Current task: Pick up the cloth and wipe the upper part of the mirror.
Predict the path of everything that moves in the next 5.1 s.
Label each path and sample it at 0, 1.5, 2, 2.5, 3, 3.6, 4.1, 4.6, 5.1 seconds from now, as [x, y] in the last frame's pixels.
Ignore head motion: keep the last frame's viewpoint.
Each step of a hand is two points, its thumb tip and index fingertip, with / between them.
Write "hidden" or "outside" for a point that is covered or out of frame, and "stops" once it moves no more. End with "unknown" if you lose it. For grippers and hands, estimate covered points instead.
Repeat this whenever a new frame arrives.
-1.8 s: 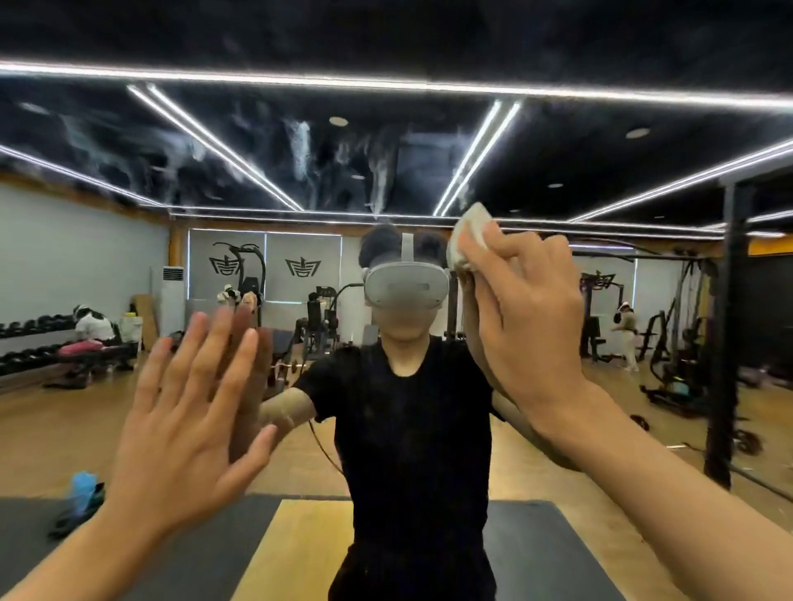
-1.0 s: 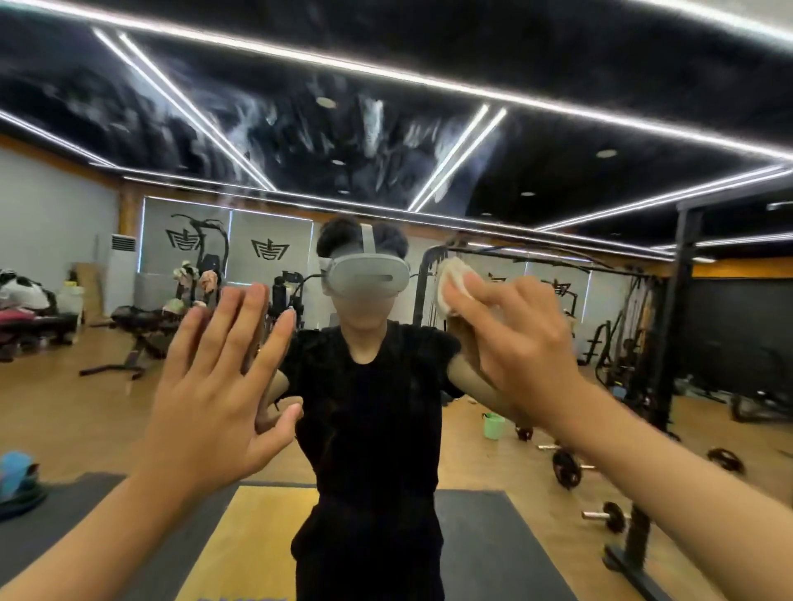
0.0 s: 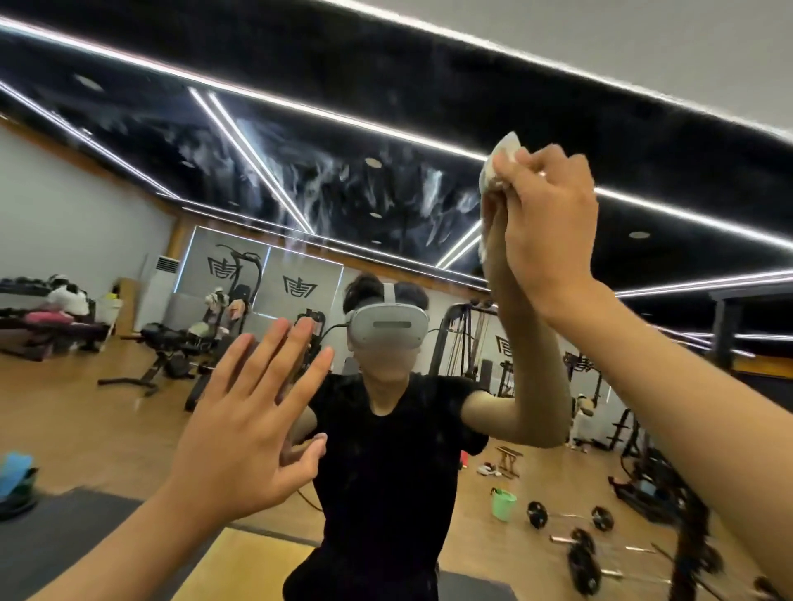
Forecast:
white folded cloth: [499, 161] [469, 300] [462, 178] [453, 226] [411, 336] [408, 264] [418, 172] [411, 134] [412, 101]
left hand: [320, 431]/[322, 346] [319, 433]/[320, 345] [319, 434]/[321, 343] [316, 433]/[319, 344] [314, 429]/[320, 345] [311, 434]/[326, 350] [230, 381]/[277, 312] [191, 370]/[239, 294] [193, 379]/[214, 291]
right hand: [512, 184]/[504, 162] [484, 320]/[473, 302] [472, 193]/[464, 192] [466, 239]/[461, 225] [426, 361]/[411, 331] [417, 288]/[410, 268] [425, 181]/[429, 181] [417, 143]/[421, 150] [421, 112]/[427, 117]

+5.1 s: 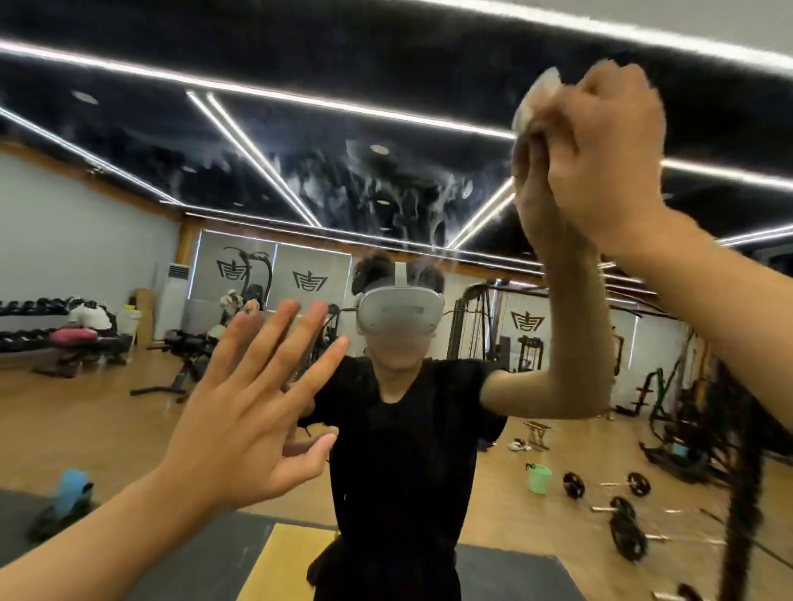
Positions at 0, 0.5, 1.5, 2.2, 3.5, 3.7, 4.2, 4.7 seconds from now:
white folded cloth: [538, 100] [490, 243] [465, 180] [429, 198] [388, 175] [371, 351] [365, 190] [351, 115]
left hand: [329, 427]/[337, 332] [326, 425]/[334, 332] [318, 424]/[334, 336] [323, 431]/[338, 341] [316, 417]/[307, 320] [316, 416]/[306, 320] [314, 420]/[306, 321] [308, 422]/[312, 319]
right hand: [555, 114]/[550, 116] [506, 255]/[500, 250] [476, 197]/[466, 192] [436, 219]/[430, 212] [396, 191]/[394, 189] [377, 383]/[376, 348] [377, 220]/[370, 205] [367, 123]/[358, 116]

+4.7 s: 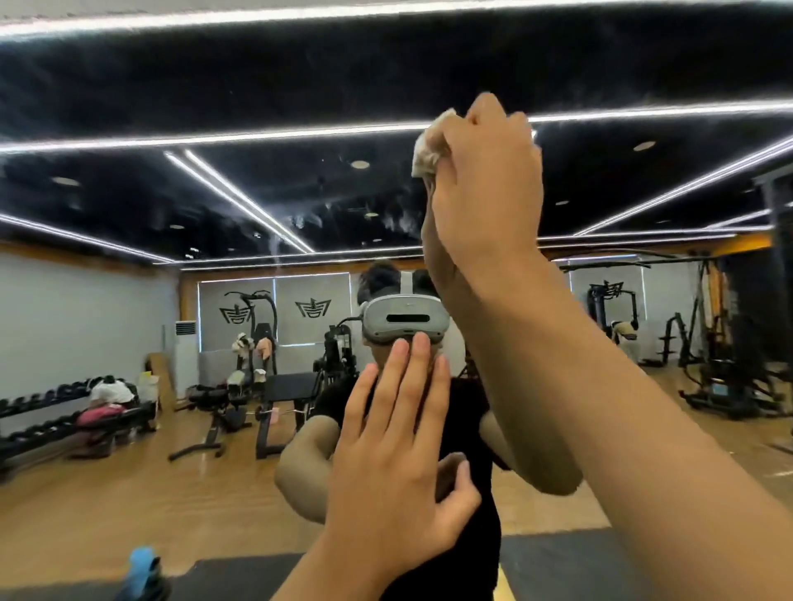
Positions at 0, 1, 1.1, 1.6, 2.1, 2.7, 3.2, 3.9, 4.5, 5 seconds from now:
white folded cloth: [432, 144] [431, 372] [429, 371] [386, 292] [371, 277] [390, 305] [378, 348] [346, 358] [309, 229] [311, 217]
left hand: [457, 458]/[436, 353] [285, 453]/[264, 362] [287, 453]/[265, 362] [283, 457]/[264, 365] [281, 458]/[263, 366] [283, 456]/[264, 363] [282, 457]/[265, 366] [282, 456]/[266, 364] [281, 458]/[267, 367] [228, 467]/[246, 374]
right hand: [453, 148]/[438, 143] [446, 409]/[425, 371] [448, 406]/[422, 377] [408, 330]/[392, 307] [393, 311]/[376, 292] [402, 328]/[398, 318] [396, 385]/[379, 357] [368, 384]/[343, 357] [336, 245]/[326, 233] [325, 229]/[328, 224]

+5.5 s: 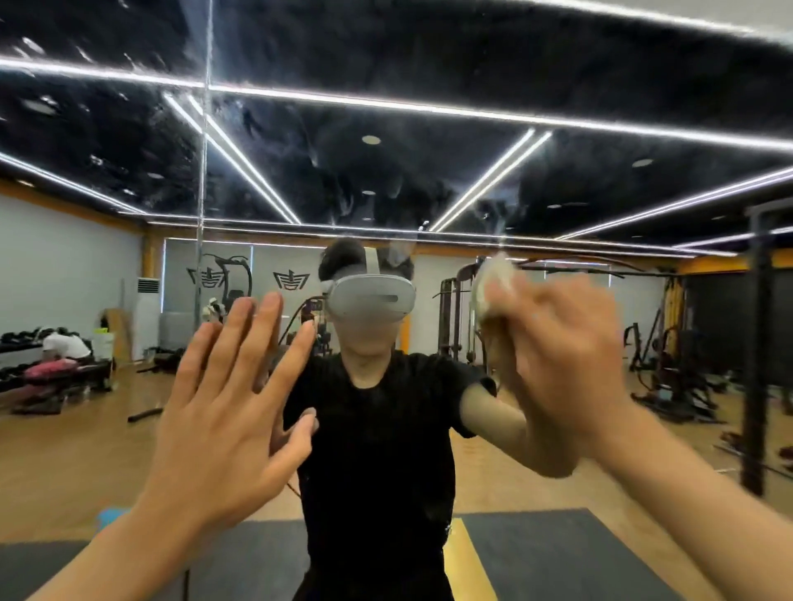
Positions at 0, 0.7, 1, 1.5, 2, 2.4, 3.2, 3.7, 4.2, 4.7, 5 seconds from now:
white folded cloth: [494, 285] [481, 155] [418, 322] [414, 323] [398, 299] [358, 308] [306, 117] [216, 112] [215, 116] [378, 188] [385, 226]
left hand: [310, 408]/[303, 314] [308, 411]/[299, 322] [306, 410]/[299, 323] [290, 423]/[296, 331] [232, 441]/[220, 344] [235, 437]/[220, 348] [234, 435]/[197, 343] [229, 435]/[180, 341] [222, 435]/[178, 342] [229, 438]/[220, 353] [230, 434]/[215, 349]
right hand: [512, 298]/[504, 286] [504, 159]/[493, 155] [438, 339]/[420, 321] [426, 339]/[420, 321] [411, 319]/[399, 305] [364, 330]/[352, 309] [308, 126]/[321, 131] [234, 135]/[234, 141] [232, 139]/[225, 134] [382, 210]/[388, 209] [401, 242]/[402, 228]

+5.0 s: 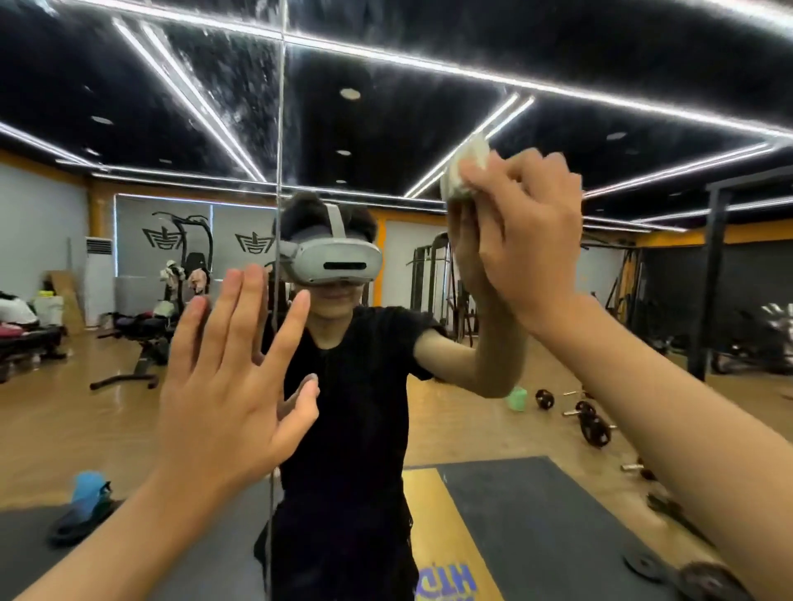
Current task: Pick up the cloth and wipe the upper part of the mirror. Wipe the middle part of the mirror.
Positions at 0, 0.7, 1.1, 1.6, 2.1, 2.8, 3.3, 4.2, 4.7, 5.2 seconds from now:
white folded cloth: [465, 166] [350, 452] [320, 443] [321, 359] [323, 317] [345, 387] [354, 384] [395, 285] [424, 266] [417, 253]
left hand: [305, 370]/[292, 286] [266, 458]/[260, 371] [264, 477]/[257, 393] [263, 481]/[258, 395] [263, 477]/[255, 398] [266, 480]/[262, 403] [263, 481]/[258, 403] [328, 441]/[316, 362] [342, 417]/[336, 348] [349, 415]/[339, 346]
right hand: [485, 182]/[478, 170] [356, 524]/[351, 473] [307, 507]/[321, 451] [319, 412]/[333, 361] [331, 361]/[343, 307] [354, 415]/[363, 366] [364, 411]/[379, 363] [399, 318]/[422, 263] [429, 291]/[455, 246] [425, 281]/[451, 221]

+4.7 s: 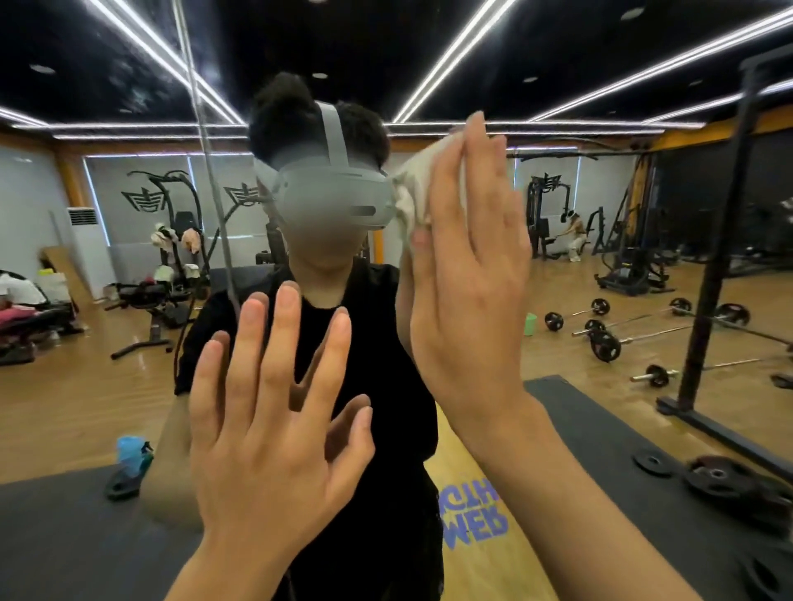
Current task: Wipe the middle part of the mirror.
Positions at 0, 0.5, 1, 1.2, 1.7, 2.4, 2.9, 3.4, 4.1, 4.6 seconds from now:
white folded cloth: [429, 188] [417, 170] [391, 182] [495, 171] [497, 176] [499, 183] [669, 223] [491, 288] [478, 308] [403, 306]
left hand: [347, 390]/[326, 310] [354, 386]/[329, 307] [392, 382]/[345, 301] [381, 395]/[350, 311] [382, 397]/[349, 313] [392, 383]/[349, 302] [395, 383]/[345, 306] [392, 393]/[353, 309] [397, 393]/[360, 307] [395, 396]/[329, 314]
right hand: [439, 222]/[469, 153] [432, 209]/[463, 114] [405, 220]/[419, 129] [506, 200]/[530, 115] [387, 197]/[356, 88] [513, 219]/[532, 138] [680, 243]/[683, 203] [499, 314]/[493, 262] [504, 312]/[448, 299] [426, 321]/[370, 306]

